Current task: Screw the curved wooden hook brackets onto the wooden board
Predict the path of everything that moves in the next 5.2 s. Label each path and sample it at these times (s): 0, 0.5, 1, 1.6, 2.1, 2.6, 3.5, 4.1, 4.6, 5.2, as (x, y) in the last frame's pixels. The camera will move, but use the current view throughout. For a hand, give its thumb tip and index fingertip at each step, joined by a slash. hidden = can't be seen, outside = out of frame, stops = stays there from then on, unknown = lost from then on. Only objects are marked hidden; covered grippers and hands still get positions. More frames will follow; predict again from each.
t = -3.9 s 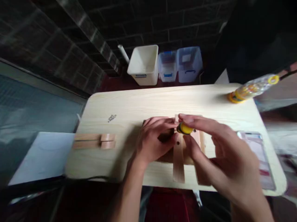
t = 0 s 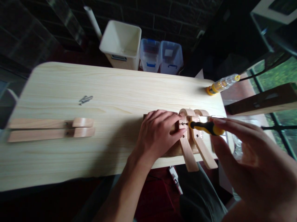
yellow and black screwdriver: (206, 127) hidden hidden (202, 120) (202, 121) (202, 120) (204, 119) (208, 119) (205, 119) (203, 119)

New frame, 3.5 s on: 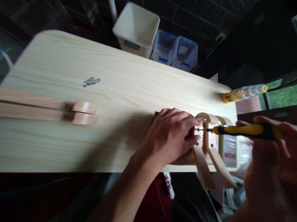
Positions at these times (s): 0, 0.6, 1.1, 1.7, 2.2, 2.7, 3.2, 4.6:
right hand: (241, 141)/(289, 129) (237, 138)/(296, 131) (232, 142)/(289, 132) (239, 143)/outside (239, 147)/outside (241, 144)/outside (243, 144)/outside (244, 143)/outside

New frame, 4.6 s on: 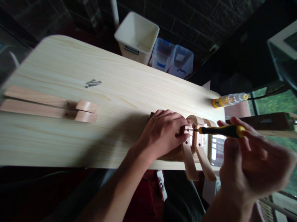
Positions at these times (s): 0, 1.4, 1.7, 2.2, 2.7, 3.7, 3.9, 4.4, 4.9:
right hand: (219, 140)/(260, 138) (218, 139)/(260, 133) (216, 140)/(262, 137) (217, 139)/(260, 136) (216, 139)/(262, 137) (215, 134)/(253, 125) (215, 135)/(253, 125) (215, 132)/(247, 123) (219, 133)/(243, 123)

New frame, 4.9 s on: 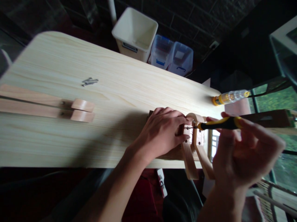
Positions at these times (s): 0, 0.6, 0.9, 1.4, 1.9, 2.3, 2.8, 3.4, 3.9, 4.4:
left hand: (187, 136)/(191, 125) (187, 136)/(191, 126) (188, 135)/(191, 125) (187, 135)/(191, 126) (187, 136)/(191, 126) (188, 137)/(190, 127) (185, 134)/(181, 125) (185, 133)/(181, 129) (185, 133)/(181, 129) (187, 139)/(190, 126)
right hand: (219, 131)/(245, 120) (220, 132)/(249, 124) (218, 132)/(247, 124) (222, 132)/(250, 125) (215, 133)/(254, 127) (217, 136)/(255, 126) (217, 136)/(261, 130) (225, 135)/(263, 134) (224, 136)/(263, 133) (225, 134)/(260, 130)

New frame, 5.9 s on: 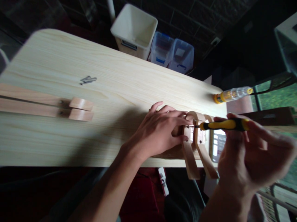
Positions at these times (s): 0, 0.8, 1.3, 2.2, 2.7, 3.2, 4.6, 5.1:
right hand: (223, 132)/(266, 125) (224, 130)/(262, 123) (225, 132)/(263, 127) (233, 131)/(266, 128) (235, 131)/(266, 128) (228, 130)/(262, 126) (226, 131)/(257, 128) (215, 132)/(258, 127)

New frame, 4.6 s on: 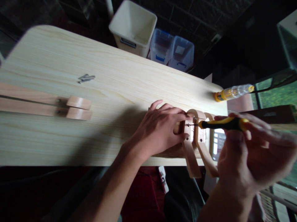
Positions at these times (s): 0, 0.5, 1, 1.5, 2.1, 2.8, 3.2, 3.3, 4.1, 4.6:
right hand: (227, 129)/(261, 126) (216, 130)/(261, 125) (219, 134)/(266, 128) (220, 134)/(260, 128) (257, 136)/(263, 134) (216, 139)/(276, 137) (222, 138)/(266, 128) (222, 139)/(268, 130) (220, 135)/(267, 129) (219, 136)/(266, 133)

